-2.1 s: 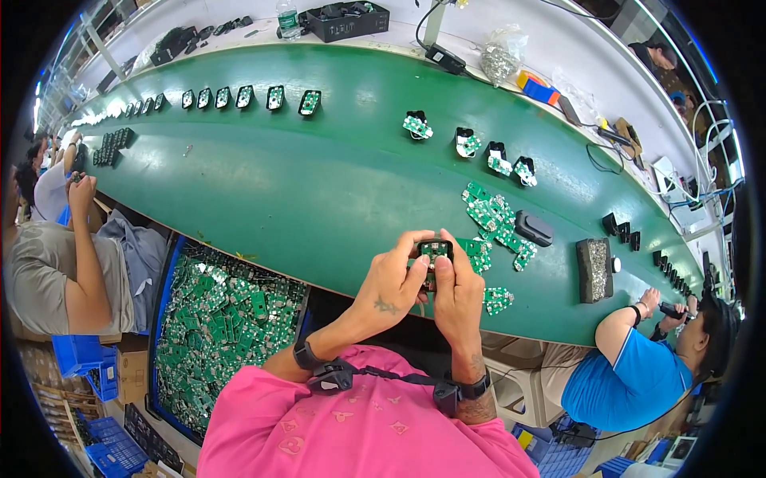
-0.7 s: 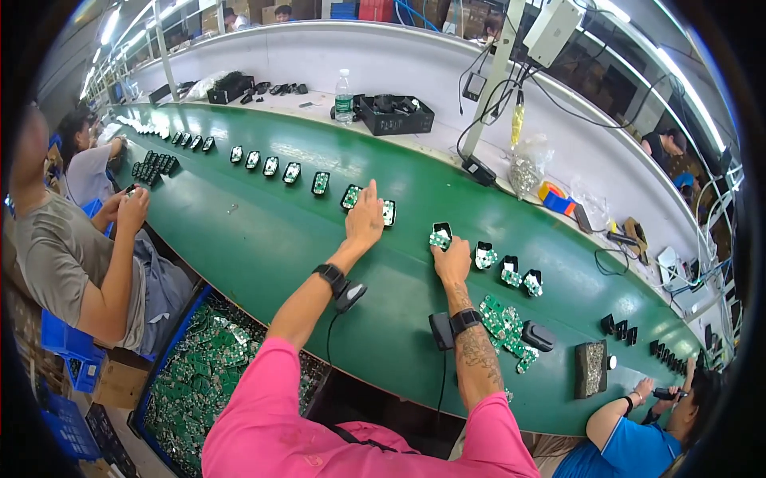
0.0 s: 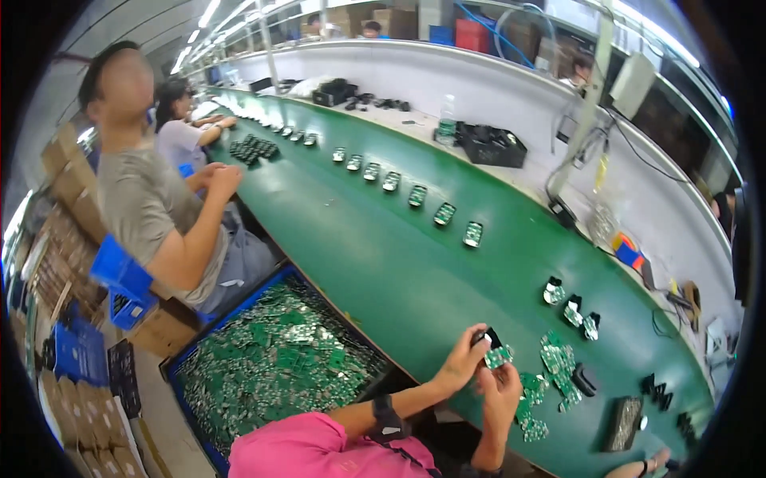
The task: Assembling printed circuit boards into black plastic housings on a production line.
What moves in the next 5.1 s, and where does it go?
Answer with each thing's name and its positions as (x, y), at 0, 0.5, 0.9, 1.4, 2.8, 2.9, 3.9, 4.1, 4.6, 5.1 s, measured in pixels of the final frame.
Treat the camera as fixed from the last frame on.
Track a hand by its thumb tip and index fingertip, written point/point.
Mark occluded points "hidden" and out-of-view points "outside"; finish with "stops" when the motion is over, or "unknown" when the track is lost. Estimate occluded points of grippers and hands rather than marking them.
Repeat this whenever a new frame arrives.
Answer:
black plastic housing with green circuit board: (492, 350) (489, 369) (492, 380) (497, 382) (499, 389) (499, 388) (509, 385) (508, 384) (499, 387) (512, 391)
left hand: (481, 339)/(481, 325) (485, 344)/(494, 343) (485, 353)/(496, 364) (494, 357)/(500, 369) (492, 402)/(502, 375) (491, 401)/(502, 373) (481, 402)/(507, 362) (485, 399)/(509, 361) (487, 408)/(508, 361) (503, 405)/(522, 362)
right hand: (482, 367)/(487, 360) (489, 389)/(490, 402) (499, 400)/(497, 404) (527, 391)/(518, 392) (497, 396)/(500, 395) (498, 397)/(501, 396) (503, 402)/(505, 402) (500, 401)/(504, 400) (514, 403)/(509, 407) (523, 401)/(513, 403)

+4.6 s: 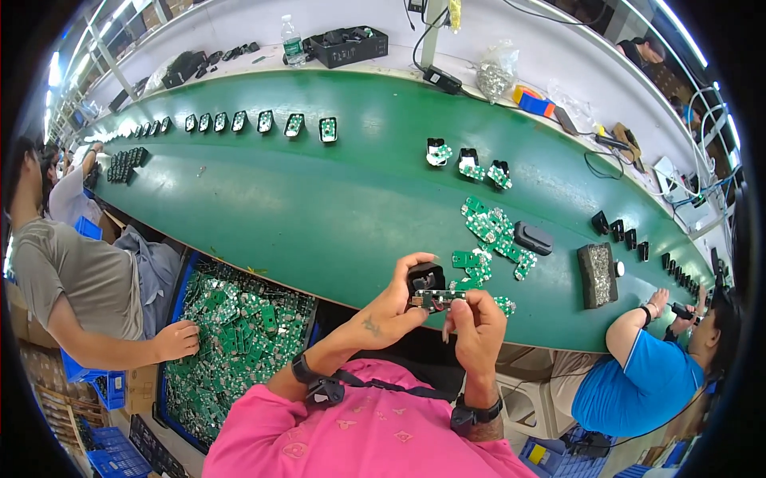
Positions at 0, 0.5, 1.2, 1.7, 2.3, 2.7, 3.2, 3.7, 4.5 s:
black plastic housing with green circuit board: (427, 287) (444, 289) (449, 296) (451, 296) (433, 276) (356, 136) (349, 124) stops
black plastic housing with green circuit board: (437, 152) (437, 152) (437, 152) (437, 152) (437, 152) (437, 152) (437, 152) (423, 132) (420, 253)
left hand: (428, 314)/(430, 254) (444, 304)/(445, 250) (434, 306)/(452, 265) (437, 294)/(447, 261) (425, 278)/(429, 250) (352, 141)/(355, 128) (397, 159)/(393, 112) (422, 186)/(422, 151) (425, 278)/(429, 250)
right hand: (457, 299)/(454, 304) (464, 294)/(455, 300) (456, 290)/(464, 300) (456, 283)/(459, 269) (441, 271)/(443, 250) (389, 285)/(399, 269) (393, 285)/(399, 279) (420, 264)/(424, 257) (428, 279)/(430, 266)

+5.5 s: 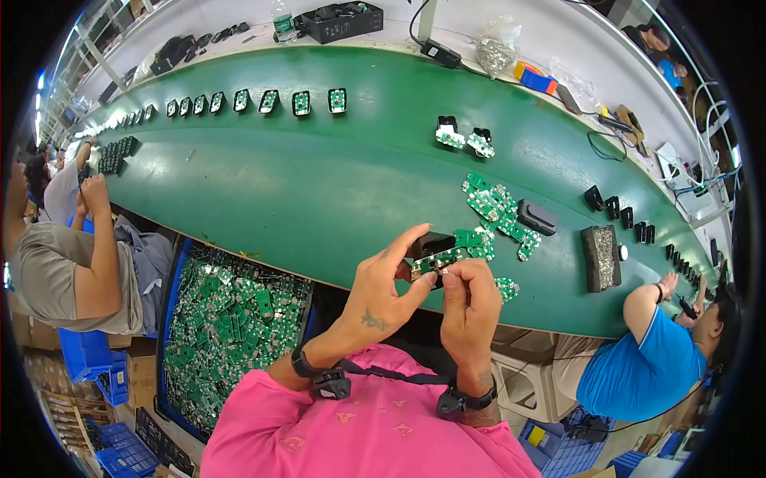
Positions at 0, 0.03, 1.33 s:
left hand: (428, 276)/(426, 228) (428, 277)/(426, 227) (426, 282)/(443, 239)

